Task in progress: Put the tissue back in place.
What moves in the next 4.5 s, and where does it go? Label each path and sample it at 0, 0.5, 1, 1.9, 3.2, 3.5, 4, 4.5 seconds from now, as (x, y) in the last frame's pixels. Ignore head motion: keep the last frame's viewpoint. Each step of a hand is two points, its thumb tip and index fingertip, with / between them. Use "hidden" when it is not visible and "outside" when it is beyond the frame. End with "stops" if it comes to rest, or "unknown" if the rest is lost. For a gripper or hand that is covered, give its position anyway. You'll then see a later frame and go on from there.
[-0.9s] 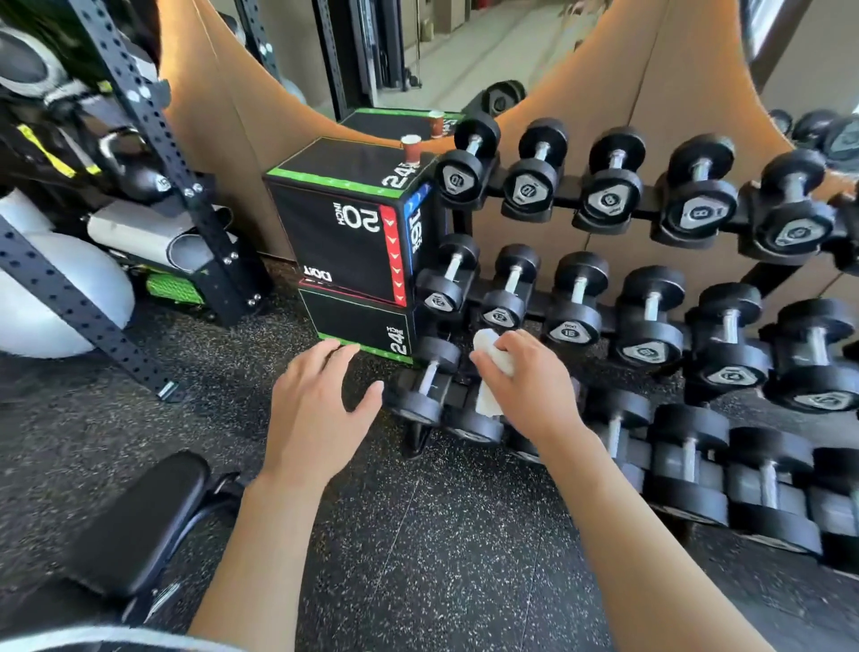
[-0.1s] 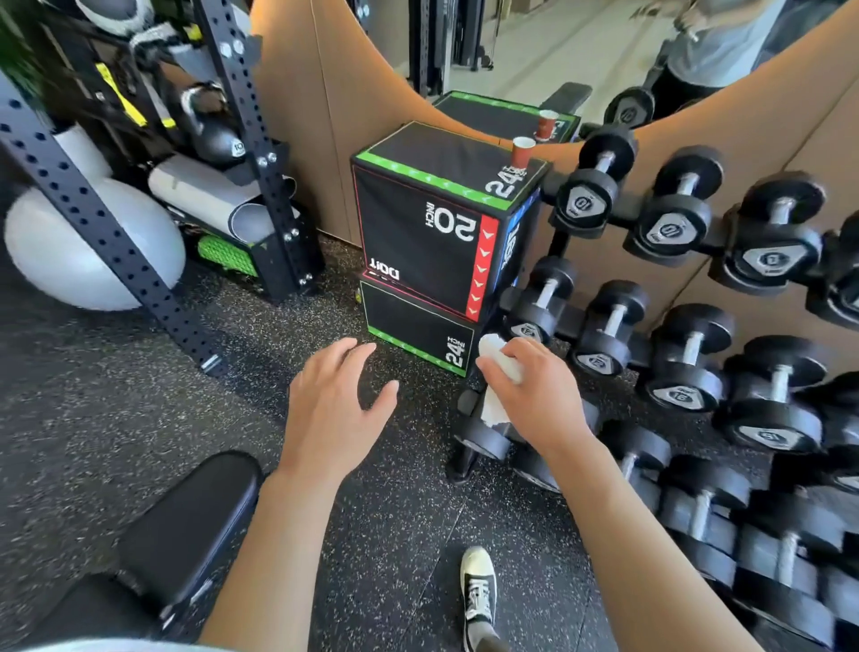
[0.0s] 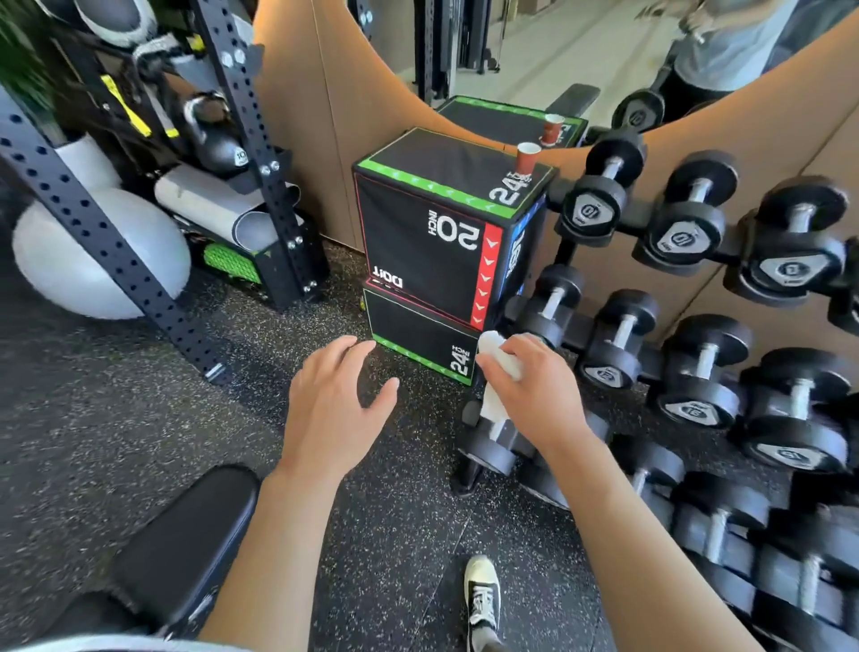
white tissue: (495, 371) (533, 251) (496, 209) (412, 155) (449, 172) (457, 174) stops
left hand: (391, 378)/(370, 343) (461, 255)/(443, 231) (431, 201)/(419, 182) (353, 147)/(352, 137) (437, 179)/(437, 177) (438, 182)/(439, 179) (451, 176)/(460, 166) (445, 181)/(450, 180)
right hand: (485, 355)/(504, 370) (528, 237)/(539, 250) (491, 196)/(503, 210) (407, 147)/(417, 156) (458, 172)/(459, 171) (468, 181)/(468, 179) (472, 181)/(482, 168) (467, 183)/(473, 175)

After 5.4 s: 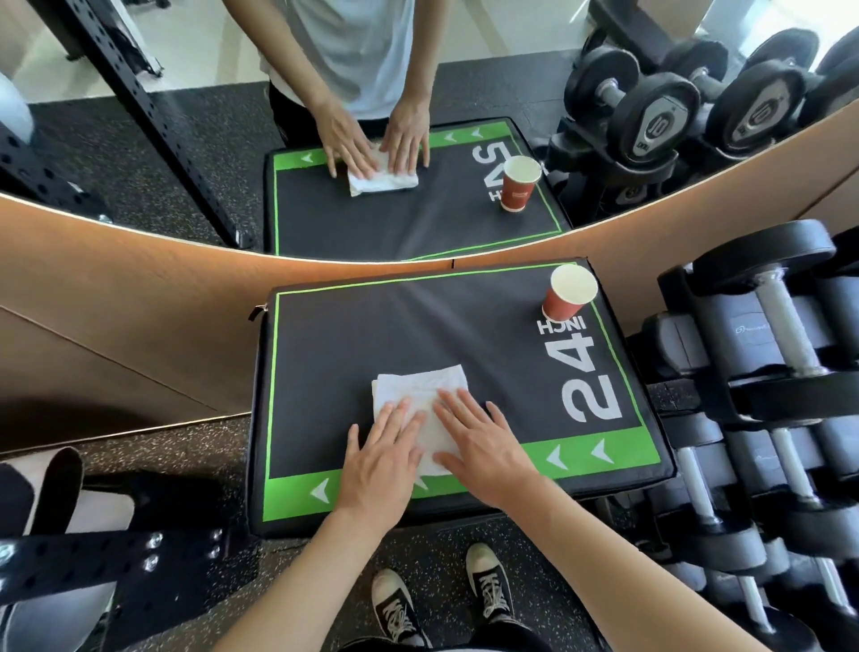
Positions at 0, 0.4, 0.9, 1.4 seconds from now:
white tissue: (423, 414) (327, 378) (317, 321) (306, 325)
left hand: (418, 443)/(419, 405) (315, 399)/(323, 364) (304, 342)/(313, 312) (272, 373)/(273, 346)
right hand: (434, 448)/(439, 396) (338, 406)/(344, 357) (325, 344)/(332, 305) (294, 358)/(300, 321)

